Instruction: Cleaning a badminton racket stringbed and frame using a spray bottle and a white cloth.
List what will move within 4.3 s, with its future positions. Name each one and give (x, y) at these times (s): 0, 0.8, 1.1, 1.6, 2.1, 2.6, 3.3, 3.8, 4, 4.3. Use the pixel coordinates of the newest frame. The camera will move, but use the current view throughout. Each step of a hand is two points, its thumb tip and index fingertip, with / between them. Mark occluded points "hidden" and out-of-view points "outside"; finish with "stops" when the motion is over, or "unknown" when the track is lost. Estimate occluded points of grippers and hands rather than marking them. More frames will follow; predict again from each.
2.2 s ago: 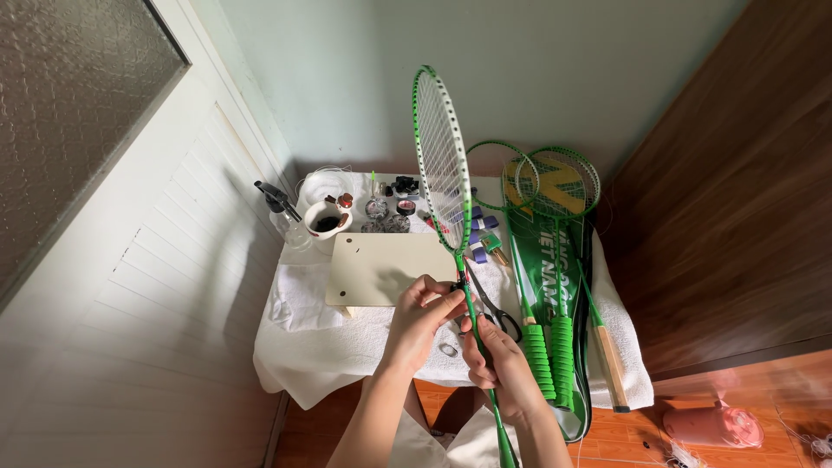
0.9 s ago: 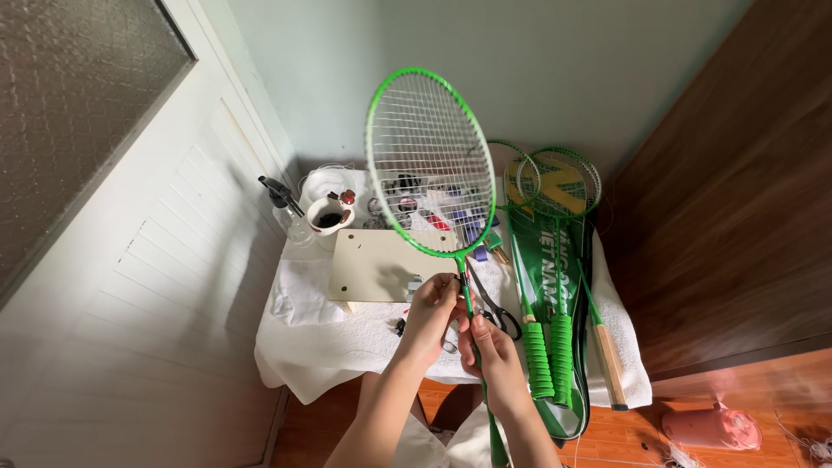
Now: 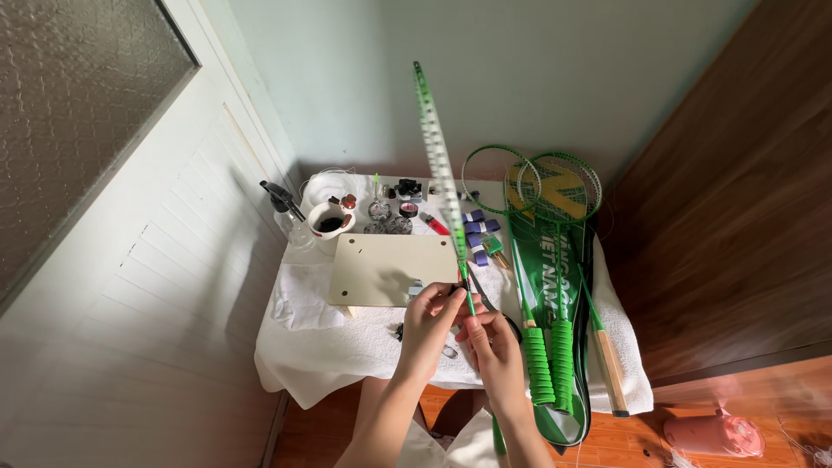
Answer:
green and white badminton racket: (462, 257) (465, 264) (466, 266) (474, 267) (474, 267) (469, 269) (461, 275) (468, 271) (470, 270) (460, 275)
black tape strip: (460, 286) (461, 290) (463, 292) (465, 295) (470, 300) (471, 297) (463, 298) stops
right hand: (473, 321)/(468, 326) (486, 315)/(465, 336) (481, 315)/(464, 327) (490, 315)/(467, 329) (490, 316)/(466, 327) (485, 320)/(463, 325) (476, 327)/(463, 346) (488, 320)/(466, 338) (488, 320)/(466, 338) (480, 325)/(461, 335)

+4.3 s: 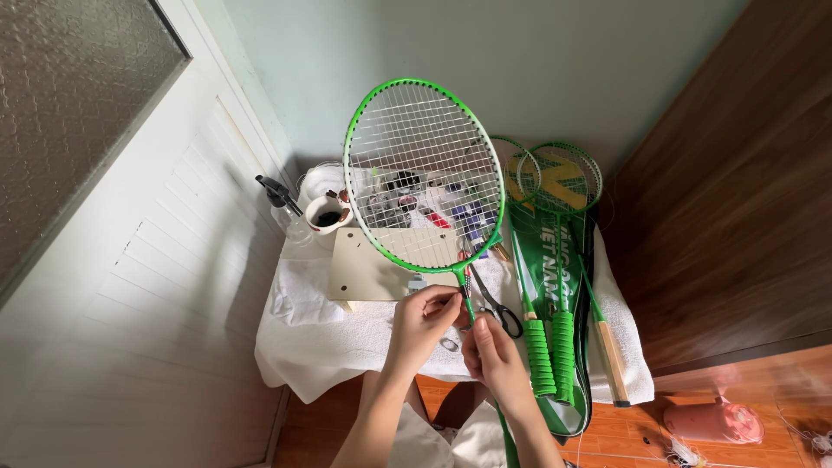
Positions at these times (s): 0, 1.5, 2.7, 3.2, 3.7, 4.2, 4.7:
green and white badminton racket: (459, 270) (473, 271) (472, 278) (520, 264) (517, 270) (516, 272) (510, 274)
black tape strip: (462, 291) (472, 298) (472, 307) (406, 291) (395, 337) (399, 325) (400, 326)
left hand: (459, 301)/(462, 297) (461, 302)/(474, 294) (464, 308)/(471, 310) (400, 297)/(408, 288) (391, 344)/(392, 337) (398, 329)/(396, 320) (398, 331)/(399, 320)
right hand: (480, 320)/(460, 331) (492, 314)/(472, 332) (494, 321)/(474, 341) (534, 309)/(517, 326) (530, 313)/(515, 331) stops

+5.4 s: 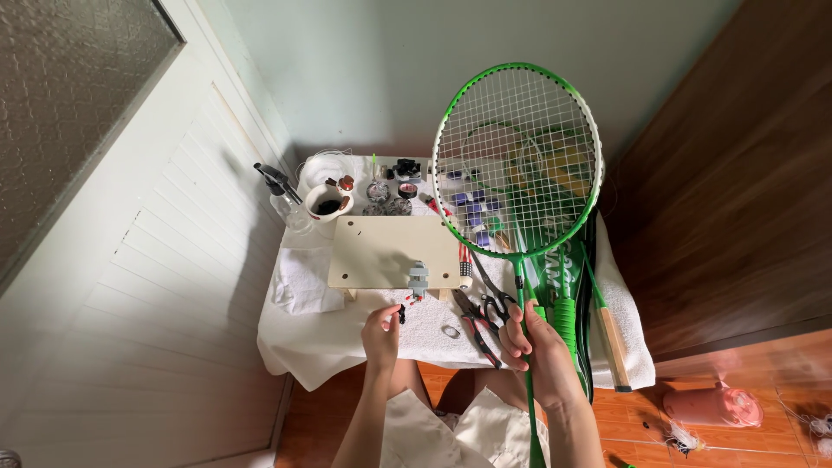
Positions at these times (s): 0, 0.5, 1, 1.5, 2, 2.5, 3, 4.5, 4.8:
green and white badminton racket: (517, 260) (505, 259) (479, 254) (479, 264) (477, 268) (474, 269) (475, 271) (475, 268) (480, 266)
left hand: (396, 313)/(397, 304) (362, 319)/(353, 317) (451, 293)/(450, 281) (477, 289)/(472, 279) (482, 293)/(473, 285) (483, 301)/(471, 289) (482, 306)/(472, 288) (477, 299)/(472, 291) (482, 292)/(478, 286)
right hand: (530, 304)/(516, 322) (521, 303)/(500, 318) (494, 302)/(481, 309) (484, 312)/(484, 315) stops

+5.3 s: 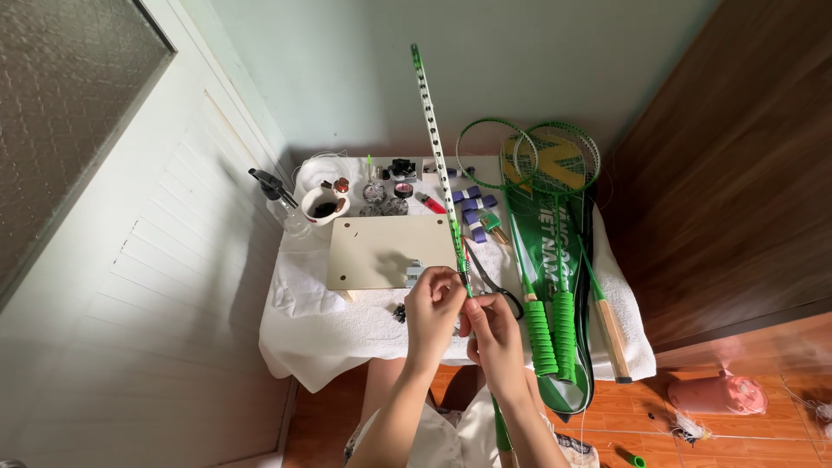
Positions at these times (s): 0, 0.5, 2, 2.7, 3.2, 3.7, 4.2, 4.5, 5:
green and white badminton racket: (460, 256) (470, 251) (469, 262) (459, 264) (463, 263) (471, 259) (463, 267) (468, 268) (495, 259)
left hand: (460, 285)/(458, 279) (464, 279)/(465, 275) (476, 303)/(476, 282) (450, 283)/(460, 283) (444, 277)/(459, 276) (453, 285)/(464, 284) (439, 283)/(450, 287) (429, 285)/(437, 288) (401, 279)/(414, 284)
right hand: (473, 304)/(467, 307) (483, 295)/(473, 304) (476, 309)/(478, 307) (476, 306)/(457, 328) (491, 298)/(465, 322) (481, 300)/(472, 308) (477, 307)/(464, 316) (485, 305)/(466, 322) (503, 299)/(483, 315)

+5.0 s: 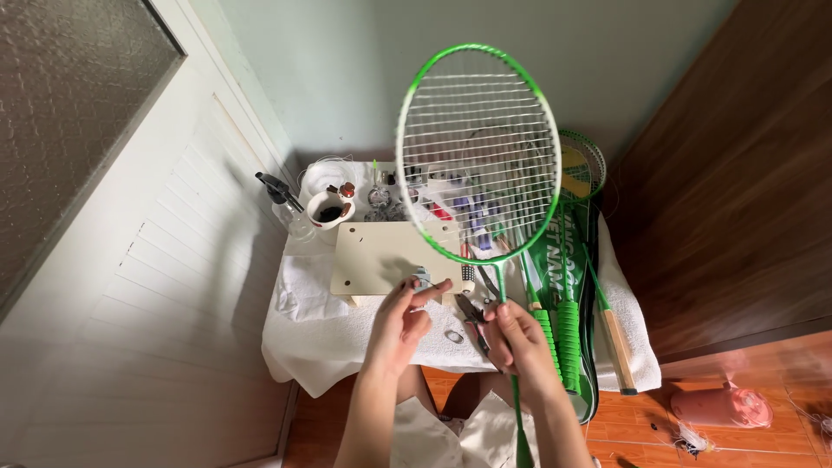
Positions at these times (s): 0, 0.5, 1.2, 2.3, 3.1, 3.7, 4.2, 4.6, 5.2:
green and white badminton racket: (498, 264) (503, 268) (499, 286) (485, 290) (491, 290) (489, 288) (501, 270) (517, 205) (444, 229)
crumpled black tape wad: (401, 317) (401, 317) (398, 316) (404, 319) (399, 319) (388, 313) (389, 330) (390, 342) (390, 342)
left hand: (404, 283)/(417, 287) (397, 297)/(404, 286) (397, 318)/(394, 313) (405, 330)/(402, 316) (404, 321)/(399, 313) (384, 313)/(381, 309) (395, 323)/(373, 301) (399, 348)/(410, 339) (458, 395)/(456, 382)
right hand: (505, 304)/(486, 319) (512, 306)/(490, 323) (512, 324)/(490, 344) (499, 327)/(482, 347) (505, 325)/(487, 346) (504, 327)/(488, 347) (512, 310)/(486, 312) (515, 246)/(494, 242) (468, 324)/(466, 302)

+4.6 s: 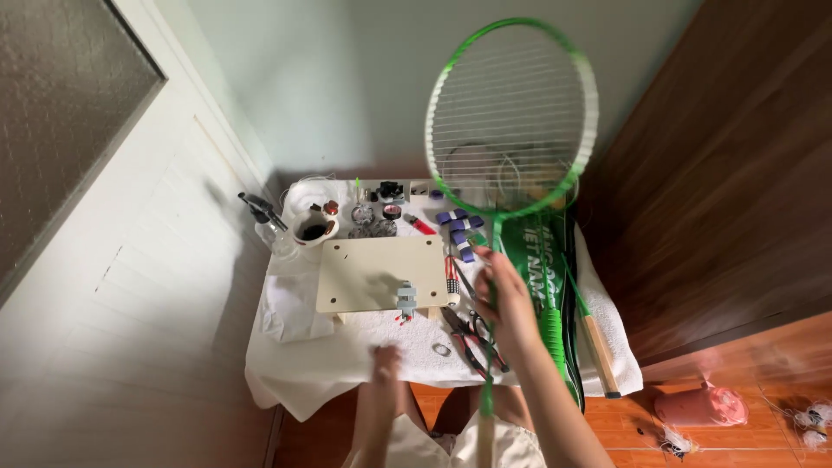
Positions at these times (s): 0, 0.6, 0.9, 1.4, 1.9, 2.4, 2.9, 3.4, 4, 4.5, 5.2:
green and white badminton racket: (498, 220) (430, 245) (416, 246) (419, 234) (465, 261) (428, 242) (415, 256) (399, 261) (401, 268) (401, 279) (397, 279)
red and black pliers: (464, 342) (464, 342) (464, 342) (464, 342) (464, 342) (464, 342) (464, 342) (464, 340) (473, 348) (546, 330) (535, 309)
left hand: (387, 363)/(398, 354) (446, 409)/(445, 397) (436, 395)/(440, 402) (432, 390)/(420, 387) (368, 387)/(356, 386) (289, 353)/(273, 355) (282, 343)/(271, 343) (261, 335)/(250, 327) (270, 317)/(272, 302) (266, 318)/(266, 312) (273, 315)/(259, 313)
right hand: (497, 259)/(477, 255) (454, 337)/(452, 315) (510, 392)/(502, 377) (524, 405)/(515, 395) (548, 410)/(536, 399) (537, 407)/(526, 397) (513, 396)/(507, 383) (470, 375)/(474, 348) (494, 365)/(494, 381) (568, 331)/(556, 337) (545, 312)/(543, 315)

